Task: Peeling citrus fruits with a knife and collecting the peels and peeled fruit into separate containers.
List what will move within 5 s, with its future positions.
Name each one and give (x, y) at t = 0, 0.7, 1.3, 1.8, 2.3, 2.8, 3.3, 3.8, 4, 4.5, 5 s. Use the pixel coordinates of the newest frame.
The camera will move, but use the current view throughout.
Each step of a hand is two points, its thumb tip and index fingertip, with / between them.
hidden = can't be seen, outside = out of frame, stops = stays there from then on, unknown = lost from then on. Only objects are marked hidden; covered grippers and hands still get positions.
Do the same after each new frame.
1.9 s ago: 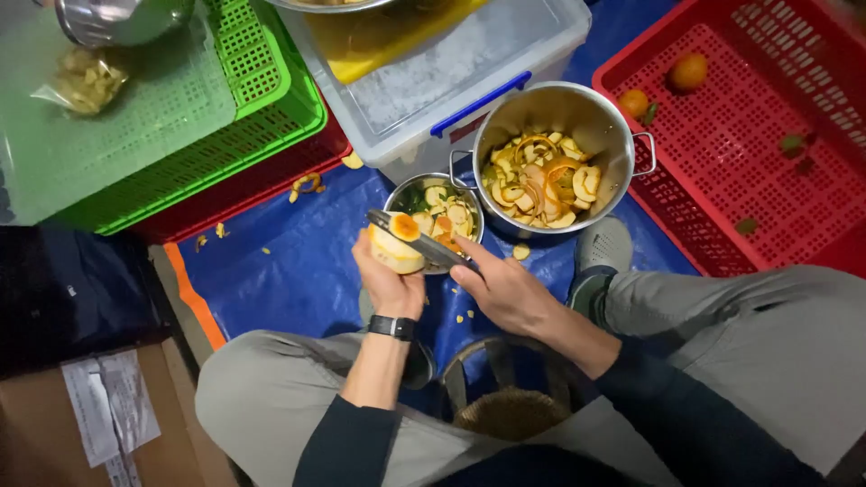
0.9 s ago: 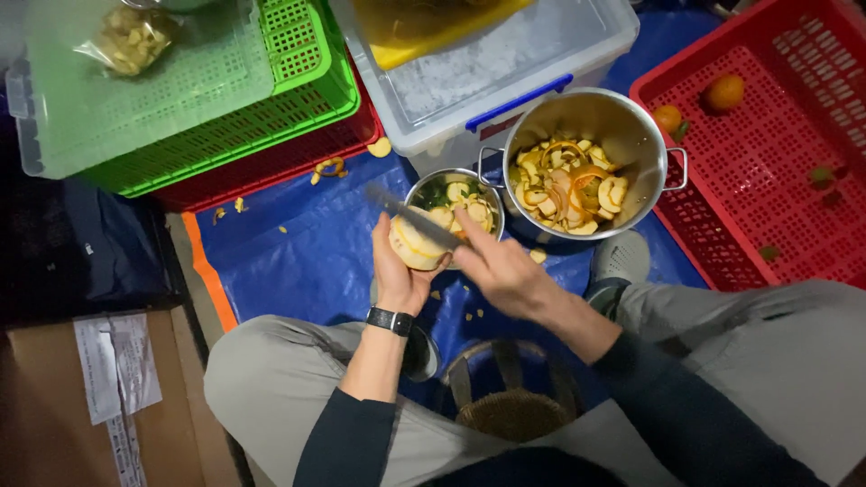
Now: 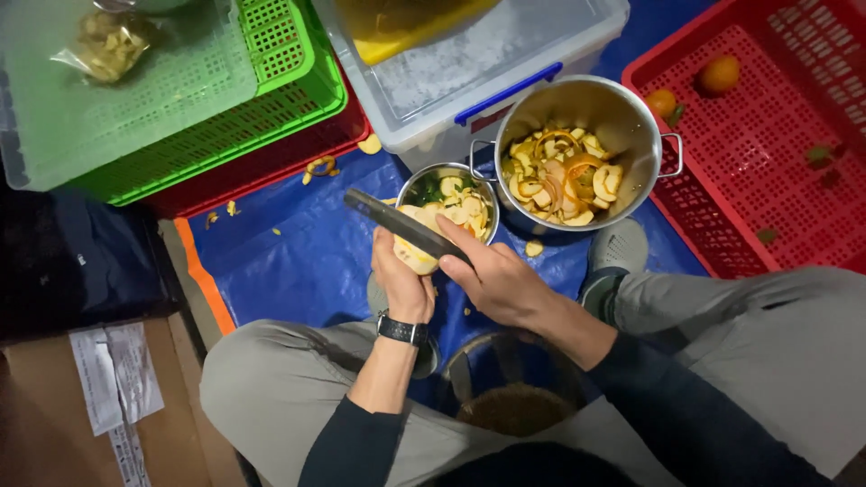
knife with red handle: (436, 245) (437, 250) (432, 241) (439, 234) (458, 228) (438, 260) (449, 249) (452, 212) (487, 238) (510, 207) (464, 234)
pale peeled citrus fruit: (417, 242) (410, 236) (411, 241) (418, 244) (402, 241) (400, 234) (410, 235) (436, 254) (423, 238) (436, 223) (411, 221)
left hand: (384, 227)/(401, 219) (373, 226)/(384, 207) (381, 233)/(389, 212) (411, 240)/(396, 211) (360, 242)/(378, 204) (374, 222)/(388, 205) (378, 228)/(394, 205) (422, 247)/(421, 207) (376, 222)/(410, 203) (420, 220)/(415, 206) (404, 209)/(426, 195)
right hand: (440, 259)/(430, 215) (448, 263)/(432, 223) (440, 255)/(427, 219) (452, 237)/(431, 217) (458, 221)/(442, 208) (452, 271)/(438, 217) (469, 262)/(455, 212) (468, 232)/(445, 194) (486, 215)/(468, 195) (494, 196)/(493, 161) (471, 257)/(468, 200)

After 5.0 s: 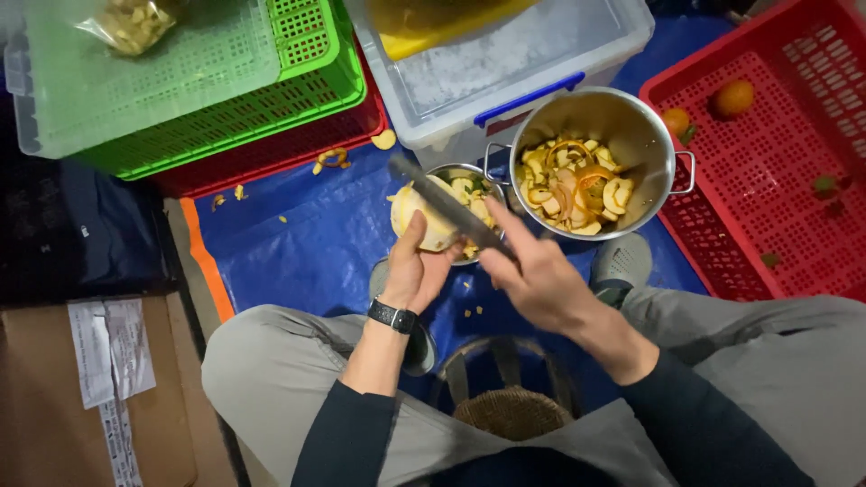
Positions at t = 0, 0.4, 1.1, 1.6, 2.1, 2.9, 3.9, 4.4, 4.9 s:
knife with red handle: (479, 234) (462, 252) (462, 235) (487, 222) (424, 234) (440, 245) (473, 211) (435, 243) (433, 208)
pale peeled citrus fruit: (424, 218) (425, 209) (426, 224) (435, 238) (401, 227) (396, 223) (425, 223) (406, 211) (409, 218)
left hand: (418, 205)/(440, 193) (389, 198)/(433, 192) (404, 225)/(397, 193) (403, 259)/(402, 203) (363, 217)/(392, 201) (362, 223)/(380, 198) (383, 199)/(440, 201) (372, 199)/(415, 188) (373, 209)/(412, 192)
right hand: (484, 257)/(485, 201) (473, 275)/(475, 219) (469, 247)/(463, 204) (492, 213)/(481, 185) (447, 237)/(442, 205) (441, 258)/(443, 214) (479, 213)/(472, 187) (433, 261)/(436, 196) (442, 231)/(437, 185)

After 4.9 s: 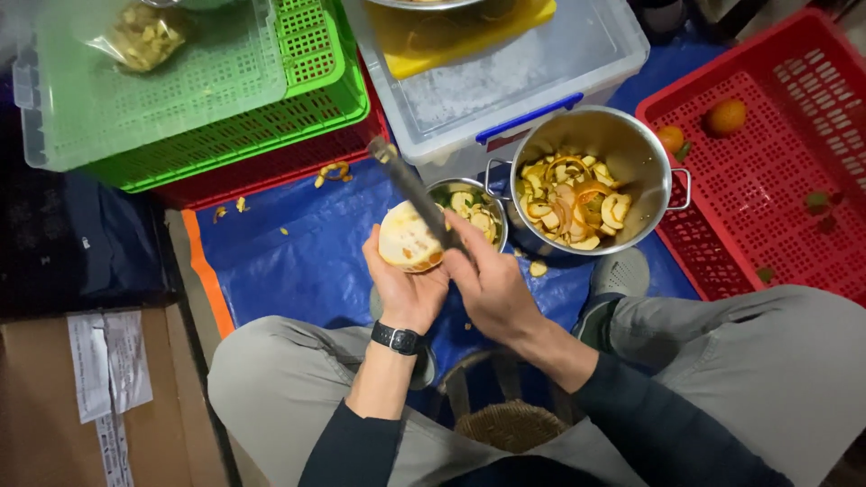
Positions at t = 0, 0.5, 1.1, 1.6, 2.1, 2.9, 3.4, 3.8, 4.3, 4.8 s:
knife with red handle: (438, 229) (467, 224) (476, 181) (574, 86) (583, 124) outside (807, 277) (837, 245) (779, 132) (591, 184)
pale peeled citrus fruit: (413, 237) (426, 240) (450, 212) outside outside hidden hidden hidden hidden hidden
orange: (670, 139) (670, 139) (670, 139) (670, 139) (670, 139) (670, 139) (697, 143) (726, 148) (637, 174) (472, 207)
left hand: (378, 228)/(416, 211) (389, 218)/(425, 220) (470, 195)/(438, 198) outside outside (705, 199)/(705, 182) (642, 171)/(647, 157) (729, 168)/(709, 135) (643, 166)/(614, 164) (455, 174)/(469, 186)
right hand: (448, 252)/(442, 206) (474, 228)/(462, 216) (460, 220)/(471, 168) (556, 103)/(567, 77) (583, 145)/(583, 128) (847, 249)/(857, 222) (805, 298)/(805, 278) (826, 264)/(835, 242) (757, 158)/(774, 104) (567, 189)/(575, 134)

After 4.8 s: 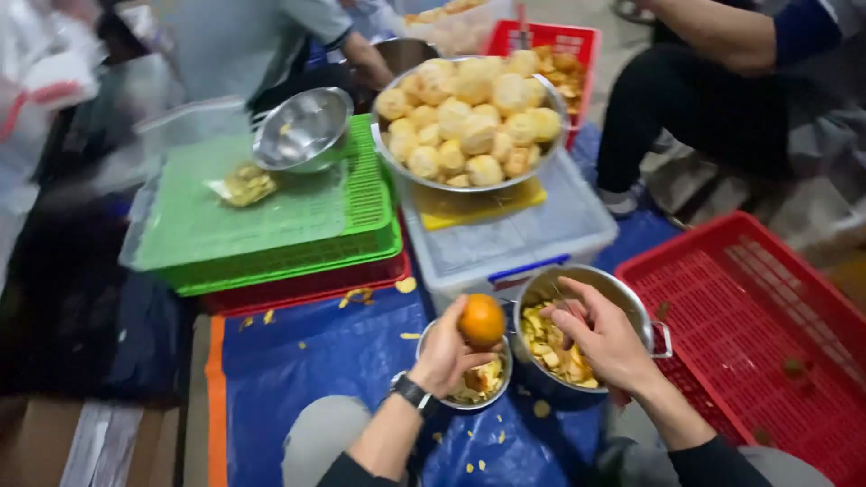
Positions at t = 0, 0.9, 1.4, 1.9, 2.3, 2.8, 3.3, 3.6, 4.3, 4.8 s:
knife with red handle: (575, 311) hidden hidden (502, 457) (524, 318) (484, 347) (475, 353) (473, 354) (471, 373) (464, 365)
orange: (480, 321) (485, 313) (469, 306) (450, 298) (451, 308) (446, 315) (434, 310) (436, 320) (443, 361) (460, 380)
left hand: (468, 293)/(477, 307) (466, 287)/(489, 302) (450, 283)/(472, 299) (429, 276)/(446, 282) (433, 287)/(454, 293) (436, 295)/(441, 304) (413, 298)/(426, 307) (418, 309)/(430, 317) (426, 343)/(435, 353) (445, 358)/(452, 371)

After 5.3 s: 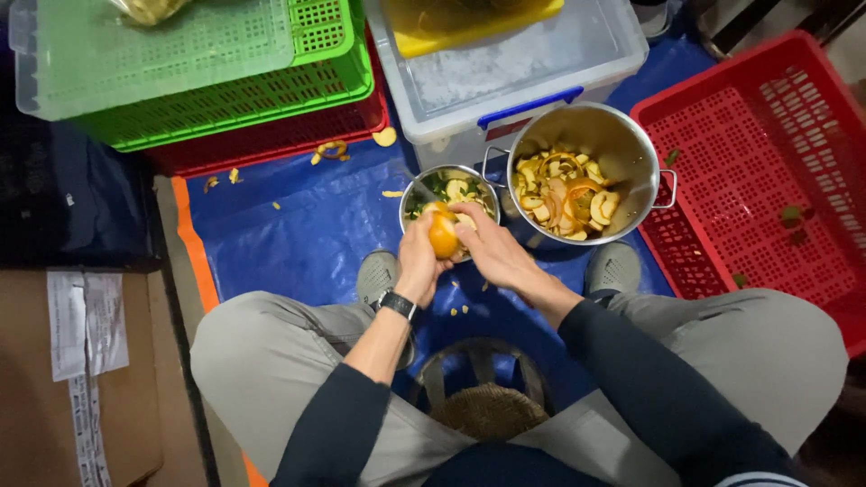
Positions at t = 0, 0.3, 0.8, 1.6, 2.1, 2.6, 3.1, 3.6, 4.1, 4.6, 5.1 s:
knife with red handle: (457, 219) (472, 213) (451, 226) (462, 220) (466, 218) (477, 221) (474, 218) (477, 218) (483, 218) (486, 220) (491, 221)
orange: (441, 233) (428, 217) (412, 198) (421, 193) (431, 195) (431, 198) (441, 207) (442, 205) (431, 197) (438, 203) (444, 208)
left hand: (431, 214)/(438, 225) (408, 200)/(417, 209) (400, 195)/(399, 193) (400, 188)/(419, 194) (414, 192)/(424, 191) (414, 194)/(423, 192) (436, 206)/(440, 199) (434, 203)/(445, 195) (423, 198)/(432, 189) (431, 205)/(443, 193) (439, 203)/(451, 184)
right hand: (460, 224)/(450, 205) (471, 204)/(464, 197) (461, 242)/(464, 198) (473, 238)/(475, 187) (480, 235)/(482, 184) (490, 237)/(490, 186) (485, 238)/(481, 183) (488, 237)/(483, 182) (498, 237)/(494, 184) stops

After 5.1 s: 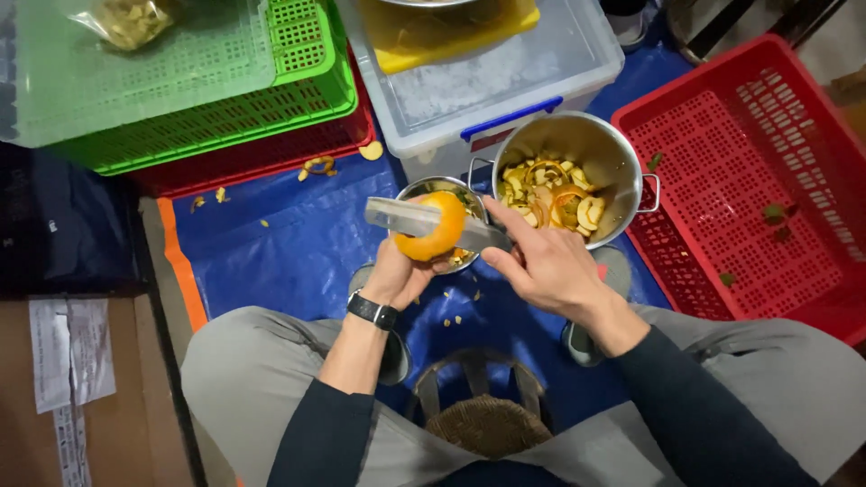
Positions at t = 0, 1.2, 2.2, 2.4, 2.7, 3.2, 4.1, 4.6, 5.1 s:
knife with red handle: (475, 234) (571, 230) (492, 231) (498, 240) (500, 238) (508, 239) (517, 241) (528, 242) (578, 224)
orange: (429, 222) (492, 246) (463, 212) (464, 221) (461, 218) (454, 219) (449, 218) (484, 244) (485, 234)
left hand: (423, 217)/(435, 198) (499, 245)/(503, 215) (450, 205)/(460, 201) (454, 212)/(468, 207) (449, 208)/(462, 191) (447, 214)/(455, 197) (440, 211)/(451, 192) (484, 245)/(497, 232) (484, 231)/(482, 209)
right hand: (487, 252)/(482, 199) (585, 209)/(569, 231) (505, 253)/(510, 198) (510, 257)/(512, 204) (514, 260)/(506, 206) (523, 259)/(516, 204) (528, 262)/(520, 208) (528, 253)/(512, 217) (588, 199)/(577, 225)

